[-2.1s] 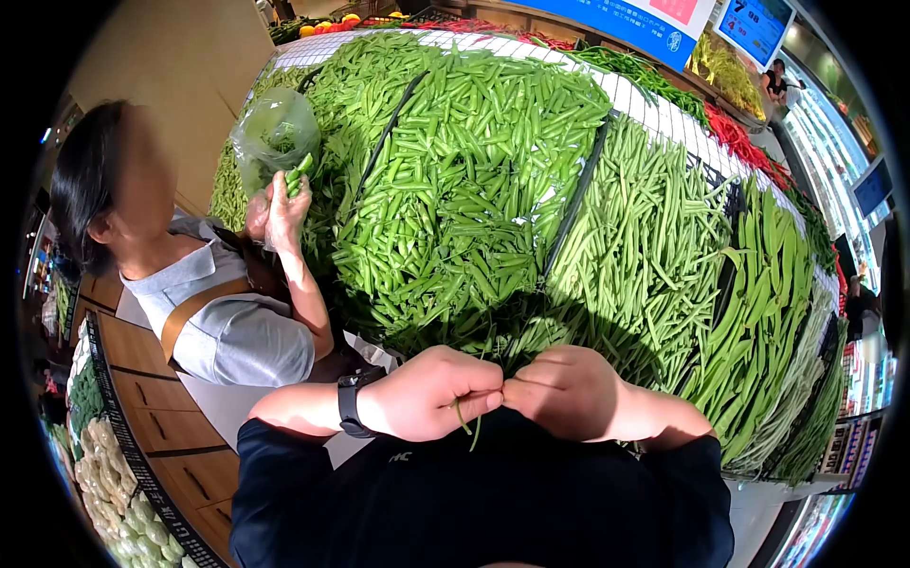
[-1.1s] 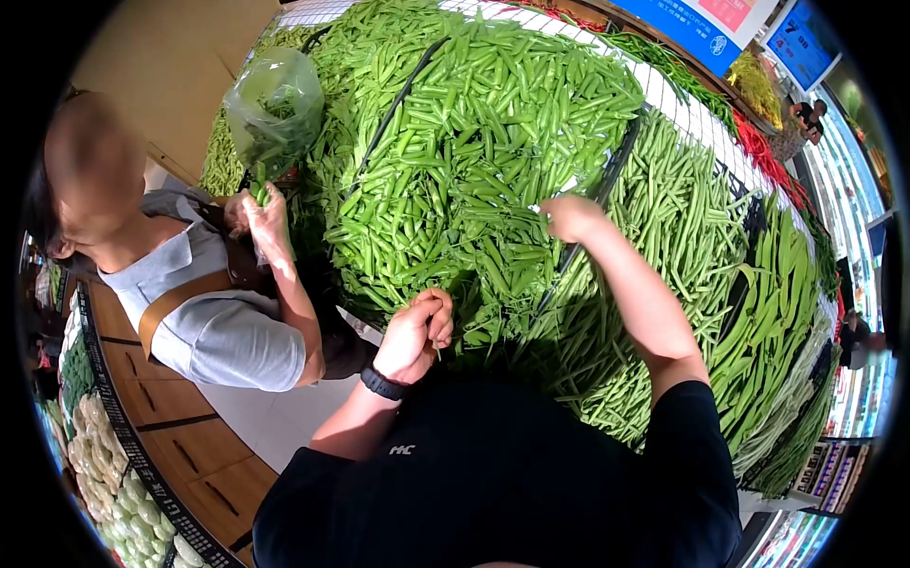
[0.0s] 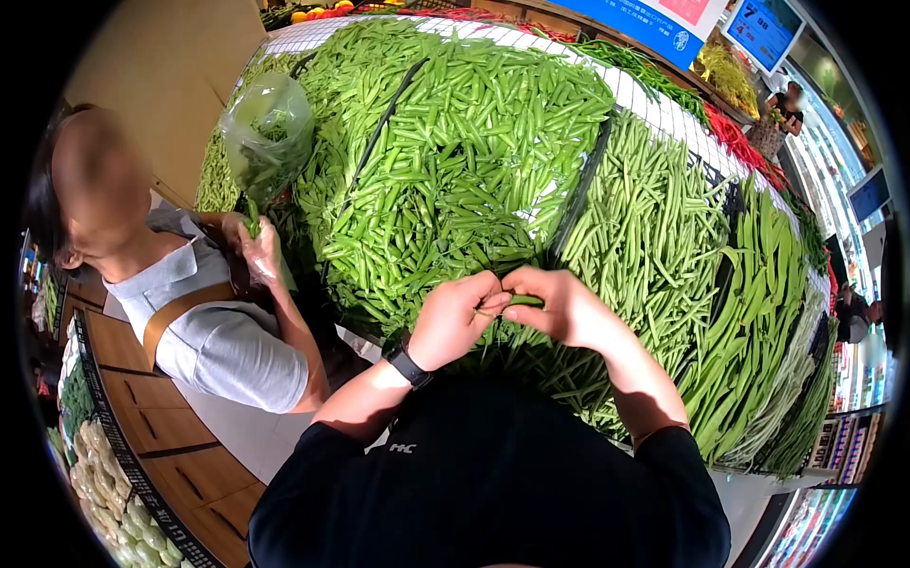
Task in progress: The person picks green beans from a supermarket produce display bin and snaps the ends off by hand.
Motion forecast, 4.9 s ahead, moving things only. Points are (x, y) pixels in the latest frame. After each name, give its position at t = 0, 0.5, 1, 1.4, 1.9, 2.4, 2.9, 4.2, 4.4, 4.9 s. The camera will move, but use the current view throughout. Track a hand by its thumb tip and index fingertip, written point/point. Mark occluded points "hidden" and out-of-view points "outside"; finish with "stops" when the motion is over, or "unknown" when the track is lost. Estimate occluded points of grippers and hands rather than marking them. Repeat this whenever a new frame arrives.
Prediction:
bunch of green bean trimmings: (488, 302) (422, 310) (339, 319) (433, 331) (441, 342) (430, 324) (430, 292) (446, 217) (450, 218) (473, 308)
green bean pod: hidden hidden hidden hidden hidden hidden hidden (502, 223) (489, 227) (503, 328)
left hand: (504, 297)/(491, 299) (496, 316)/(488, 324) (345, 286)/(357, 312) (432, 293)/(425, 303) (444, 299)/(448, 302) (435, 289)/(438, 290) (419, 261)/(425, 266) (460, 210)/(462, 218) (465, 215)/(465, 226) (497, 328)/(475, 338)
right hand: (508, 310)/(510, 297) (503, 327)/(504, 323) (576, 262)/(568, 267) (594, 92)/(601, 80) (518, 226)/(508, 211) (517, 218)/(516, 202) (489, 222)/(490, 218) (517, 210)/(517, 195) (503, 224)/(505, 196) (499, 340)/(502, 326)

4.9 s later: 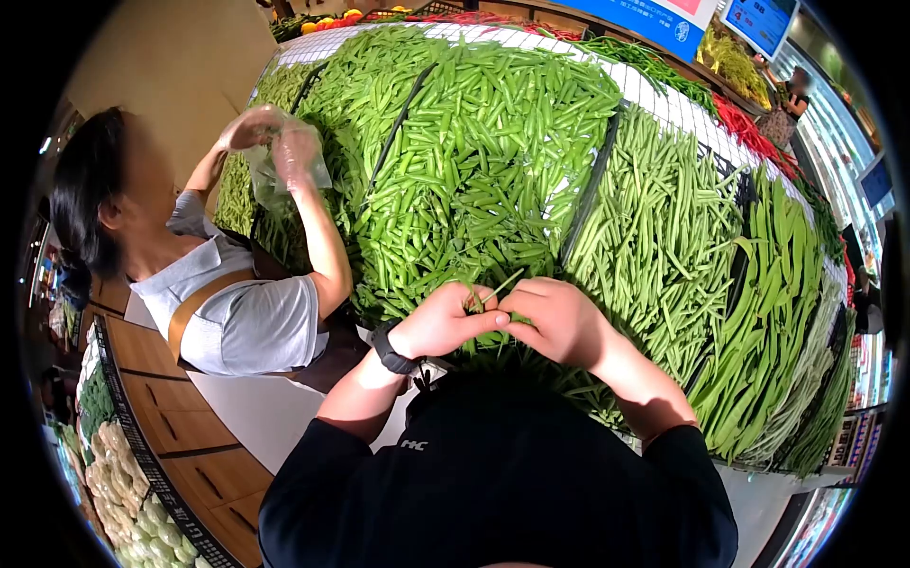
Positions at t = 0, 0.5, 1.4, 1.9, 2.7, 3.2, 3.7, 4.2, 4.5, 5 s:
bunch of green bean trimmings: (483, 298) (480, 352) (360, 338) (451, 296) (514, 394) (461, 429) (390, 317) (401, 298) (419, 314) (411, 316)
green bean pod: (512, 317) (521, 366) hidden hidden hidden hidden hidden hidden hidden hidden
green bean pod: hidden hidden (448, 351) (485, 320) (549, 397) (505, 440) hidden hidden hidden hidden
left hand: (506, 317)/(486, 327) (506, 367)/(485, 377) (406, 331)/(402, 355) (480, 288)/(480, 308) (539, 399)/(516, 411) (500, 444)/(484, 456) (406, 305)/(426, 312) (423, 288)/(438, 301) (445, 307)/(458, 320) (439, 307)/(454, 307)
right hand: (508, 328)/(510, 314) (508, 386)/(514, 388) (587, 147)/(609, 171) (499, 319)/(478, 308) (543, 403)/(539, 393) (517, 444)/(532, 432) (532, 79)/(543, 68) (546, 221)/(543, 197) (543, 220)/(532, 213) (524, 204)/(520, 200)

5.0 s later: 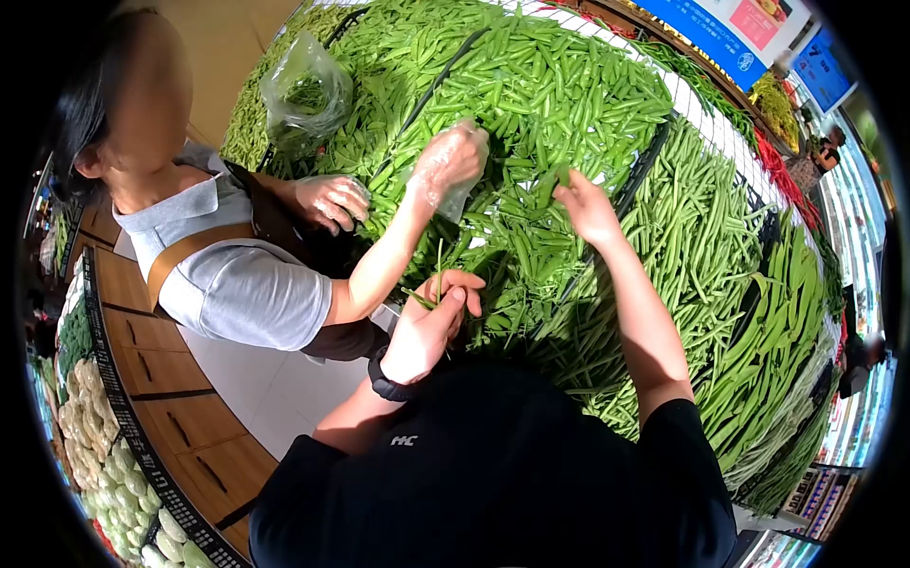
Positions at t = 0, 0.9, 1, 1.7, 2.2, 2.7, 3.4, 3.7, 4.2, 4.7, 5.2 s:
bunch of green bean trimmings: (432, 295) (507, 254) (509, 254) (510, 278) (464, 254) (518, 268) (530, 288) (524, 274) (519, 304) (472, 251) (478, 269)
green bean pod: (563, 176) (540, 256) (543, 256) (542, 264) (693, 266) hidden hidden hidden hidden hidden hidden
green bean pod: hidden hidden hidden hidden hidden (555, 305) (569, 302) (563, 269) (561, 329) (619, 264) hidden
left hand: (466, 290)/(481, 293) (529, 257)/(520, 259) (528, 257)/(522, 258) (522, 280)/(514, 275) (477, 258)/(464, 261) (536, 271)/(540, 276) (549, 303)/(535, 301) (537, 281)/(529, 269) (545, 319)/(513, 320) (503, 245)/(499, 263) (490, 242)/(492, 259)
right hand: (561, 192)/(557, 187) (538, 276)/(534, 267) (533, 277)/(534, 271) (557, 276)/(565, 273) (691, 283)/(683, 276) (537, 312)/(545, 288) (554, 323)/(571, 288) (551, 288)/(558, 256) (534, 335)/(549, 334) (596, 257)/(584, 275) (661, 119)/(666, 111)

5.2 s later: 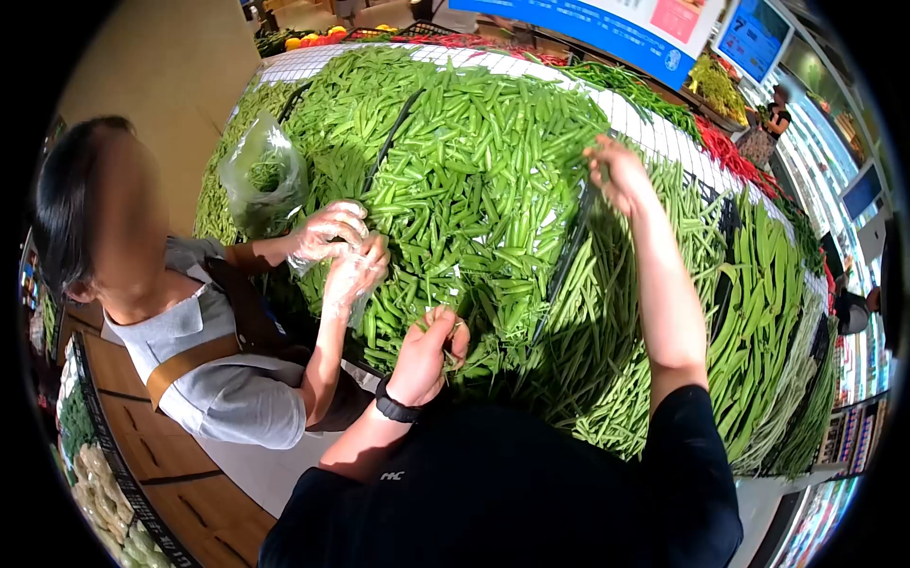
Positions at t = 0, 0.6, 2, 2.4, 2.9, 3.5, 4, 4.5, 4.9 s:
bunch of green bean trimmings: (444, 338) (450, 316) (439, 321) (441, 323) (425, 316) (488, 336) (478, 369) (441, 368) (432, 357)
green bean pod: hidden hidden hidden hidden (526, 177) (509, 326) (505, 339) hidden hidden
left hand: (450, 310)/(454, 326) (465, 305)/(473, 320) (459, 314)/(467, 328) (463, 317)/(471, 330) (445, 312)/(453, 321) (512, 344)/(499, 342) (509, 383)/(486, 394) (449, 324)/(447, 332) (436, 325)/(439, 318)
right hand: (596, 149)/(601, 137) (561, 200)/(558, 192) (566, 191)/(569, 176) (475, 193)/(488, 182) (527, 157)/(530, 155) (518, 344)/(511, 330) (518, 387)/(512, 378) (534, 141)/(536, 133) (492, 206)/(506, 204)

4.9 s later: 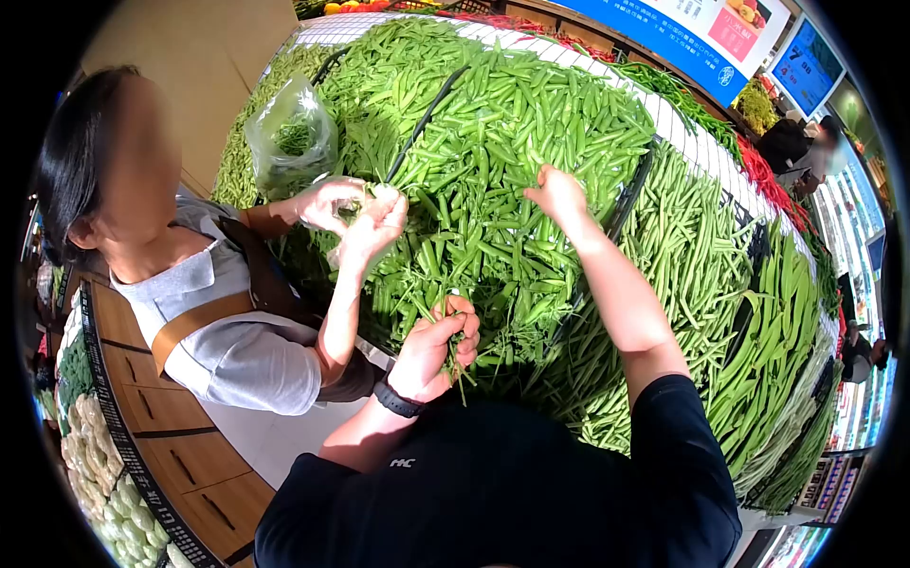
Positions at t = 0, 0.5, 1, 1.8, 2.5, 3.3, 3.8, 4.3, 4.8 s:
bunch of green bean trimmings: (454, 348) (486, 289) (500, 254) (535, 269) (410, 303) (497, 337) (390, 317) (422, 300) (517, 273)
green bean pod: hidden (530, 265) (535, 248) (562, 274) (656, 239) hidden hidden hidden hidden
left hand: (462, 315)/(466, 308) (511, 284)/(510, 276) (522, 255)/(520, 254) (547, 271)/(538, 264) (408, 256)/(411, 275) (513, 344)/(493, 344) (405, 279)/(408, 304) (440, 279)/(447, 294) (544, 277)/(529, 265)
right hand: (529, 196)/(543, 196) (539, 268)/(547, 272) (551, 268)/(558, 235) (552, 291)/(555, 286) (676, 247)/(672, 261) (518, 353)/(518, 344) (611, 211)/(610, 201) (517, 224)/(524, 239) (551, 293)/(563, 301)

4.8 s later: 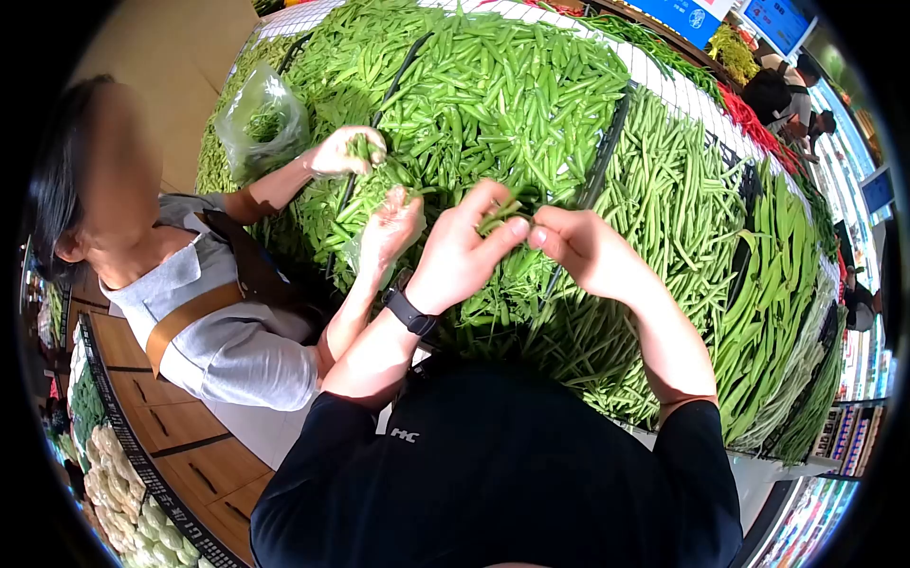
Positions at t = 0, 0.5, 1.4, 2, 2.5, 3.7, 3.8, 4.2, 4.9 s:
bunch of green bean trimmings: (496, 219) (504, 281) (457, 269) (438, 230) (514, 295) (449, 285) (448, 286) (447, 285) (495, 237)
green bean pod: (525, 217) (539, 271) hidden hidden hidden hidden hidden hidden hidden
green bean pod: hidden hidden hidden (534, 183) (540, 276) hidden hidden hidden hidden
left hand: (523, 219)/(508, 210) (533, 251)/(507, 288) (456, 235)/(457, 239) (447, 217)/(457, 218) (556, 302)/(531, 327) (452, 239)/(461, 253) (448, 236)/(456, 249) (442, 240)/(454, 248) (519, 235)/(515, 235)
right hand: (534, 236)/(548, 244) (547, 269)/(554, 305) (576, 90)/(578, 72) (541, 194)/(537, 189) (546, 321)/(563, 315) (577, 123)/(574, 114) (570, 164)/(565, 159) (555, 209)/(556, 209) (550, 226)/(551, 211)

